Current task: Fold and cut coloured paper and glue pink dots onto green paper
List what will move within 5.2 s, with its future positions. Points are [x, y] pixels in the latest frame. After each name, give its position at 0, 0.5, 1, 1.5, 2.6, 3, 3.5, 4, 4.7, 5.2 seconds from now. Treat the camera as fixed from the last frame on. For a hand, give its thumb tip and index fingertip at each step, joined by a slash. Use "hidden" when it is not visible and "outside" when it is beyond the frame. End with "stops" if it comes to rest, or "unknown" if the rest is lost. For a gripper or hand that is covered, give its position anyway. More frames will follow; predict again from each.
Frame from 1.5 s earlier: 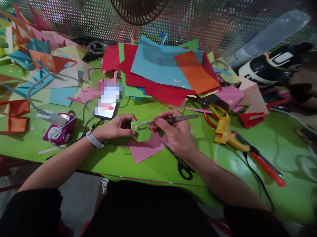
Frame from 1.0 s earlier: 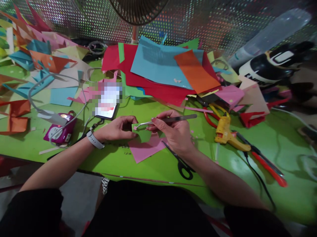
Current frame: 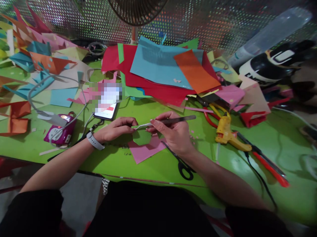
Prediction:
folded green paper: [143, 133] [143, 132] [150, 123] [148, 118] [150, 121] [150, 122] [152, 125] stops
metal tweezers: [166, 122] [174, 117] [190, 144] [160, 160] stops
yellow hot glue gun: [225, 132] [225, 132] [225, 132] [225, 132] [217, 137] [170, 140] [165, 144] [166, 145] [168, 148] [167, 148]
small pink paper dot: [135, 128] [133, 123] [131, 119] [130, 115] [132, 117] [133, 120] [135, 123] stops
left hand: [136, 131]/[133, 133] [135, 130]/[132, 131] [137, 123]/[130, 126] [134, 129]/[129, 118] [136, 135]/[133, 120] [136, 139]/[135, 123] [137, 140]/[137, 126] stops
right hand: [150, 123]/[155, 120] [159, 118]/[164, 116] [169, 137]/[169, 136] [174, 151]/[158, 148] [207, 143]/[194, 138] [157, 147]/[165, 148] [154, 150]/[166, 152] [154, 151]/[168, 153] stops

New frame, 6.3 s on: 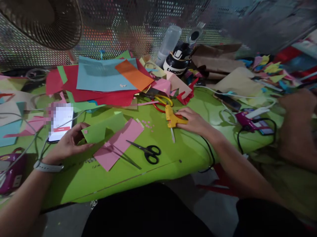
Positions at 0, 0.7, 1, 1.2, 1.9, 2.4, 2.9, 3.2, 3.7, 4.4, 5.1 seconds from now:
metal tweezers: [124, 156] [124, 156] [131, 145] [145, 134] [154, 131] [172, 115] [171, 111] [167, 114] [160, 120] [158, 127] [159, 123]
right hand: [175, 123]/[173, 116] [134, 164]/[138, 165] [141, 142]/[138, 141] [143, 136]/[145, 131] [143, 134]/[142, 133] [159, 117]/[159, 115] [158, 113]/[160, 113] [153, 115]/[155, 116] [146, 121]/[148, 121] [146, 128]/[144, 126] [147, 123]/[147, 124]

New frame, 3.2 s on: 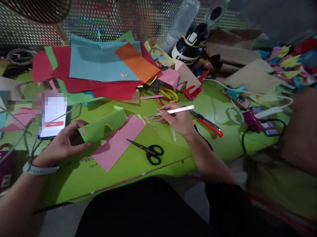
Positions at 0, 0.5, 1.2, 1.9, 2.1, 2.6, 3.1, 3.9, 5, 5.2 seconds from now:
metal tweezers: [173, 111] [165, 118] [162, 126] [164, 122] [163, 126] [165, 123] [163, 125] [163, 126] [167, 117] [142, 122]
left hand: [91, 144]/[87, 133] [90, 143]/[87, 133] [91, 144]/[88, 132] [90, 143]/[87, 133] [90, 143]/[88, 132] [90, 143]/[87, 133] [91, 144]/[89, 132] [90, 143]/[90, 130] [93, 148]/[90, 134] [92, 151]/[89, 137]
right hand: [157, 111]/[158, 112] [149, 119]/[150, 118] [148, 125]/[146, 123] [150, 121]/[149, 121] [149, 123]/[147, 123] [150, 122]/[149, 122] [149, 123]/[147, 123] [149, 124]/[146, 123] [151, 115]/[153, 115] [128, 123]/[131, 122]

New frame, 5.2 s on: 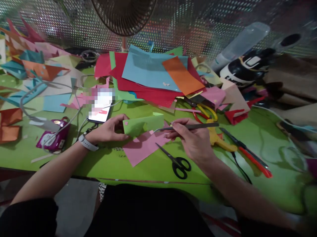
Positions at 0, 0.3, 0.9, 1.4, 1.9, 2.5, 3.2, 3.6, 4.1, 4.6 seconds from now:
metal tweezers: [188, 126] [162, 125] [160, 125] [159, 125] [160, 126] [160, 126] [160, 125] [159, 125] [159, 125] [168, 151]
small pink paper dot: [152, 132] [131, 130] [130, 127] [130, 127] [130, 127] [130, 127] [131, 127] [130, 126] [130, 126] hidden
left hand: [131, 139]/[129, 127] [132, 140]/[129, 128] [132, 139]/[129, 127] [132, 138]/[129, 126] [132, 138]/[128, 125] [132, 138]/[128, 125] [132, 138]/[128, 125] [131, 137]/[128, 125] [130, 138]/[128, 124] [130, 127]/[126, 124]
right hand: [172, 124]/[173, 124] [149, 124]/[149, 123] [149, 122]/[149, 122] [147, 122]/[148, 122] [147, 123]/[147, 123] [146, 123]/[146, 124] [148, 122]/[147, 122] [147, 123]/[147, 122] [147, 123]/[146, 124] [152, 149]/[149, 145]

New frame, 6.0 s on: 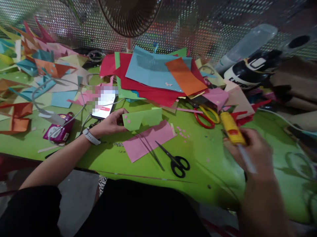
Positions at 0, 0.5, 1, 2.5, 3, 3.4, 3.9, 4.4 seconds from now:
yellow hot glue gun: [233, 130] [163, 136] hidden [154, 135] stops
right hand: [222, 137]/[226, 132] [156, 148]/[156, 142] unknown

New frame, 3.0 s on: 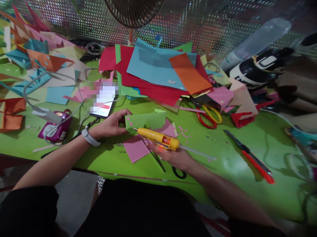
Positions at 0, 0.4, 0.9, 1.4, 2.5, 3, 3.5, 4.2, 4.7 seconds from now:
folded green paper: [145, 121] [145, 122] [145, 121] [145, 121] [142, 119] [142, 110] [145, 109] [143, 110] [142, 109]
metal tweezers: [154, 155] [154, 155] [154, 155] [154, 155] [154, 155] [154, 155] [154, 155] [206, 149] [225, 140]
yellow hot glue gun: [158, 138] [159, 139] [159, 139] [159, 139] [178, 145] [216, 128] [221, 126] stops
small pink paper dot: [128, 119] [128, 120] [128, 119] [128, 119] [125, 116] [126, 109] stops
small pink paper dot: [131, 123] [131, 124] [131, 123] [131, 123] [128, 121] [129, 113] stops
left hand: [132, 133]/[131, 122] [132, 133]/[131, 122] [131, 133]/[131, 122] [131, 133]/[131, 122] [131, 131]/[131, 118] [131, 123]/[128, 109] stops
right hand: [146, 145]/[143, 143] [146, 145]/[145, 144] [147, 147]/[145, 144] [146, 147]/[145, 144] [170, 150]/[175, 146] [219, 137]/[214, 127] [163, 168]/[171, 158] [216, 148]/[205, 144] [205, 134]/[202, 138]

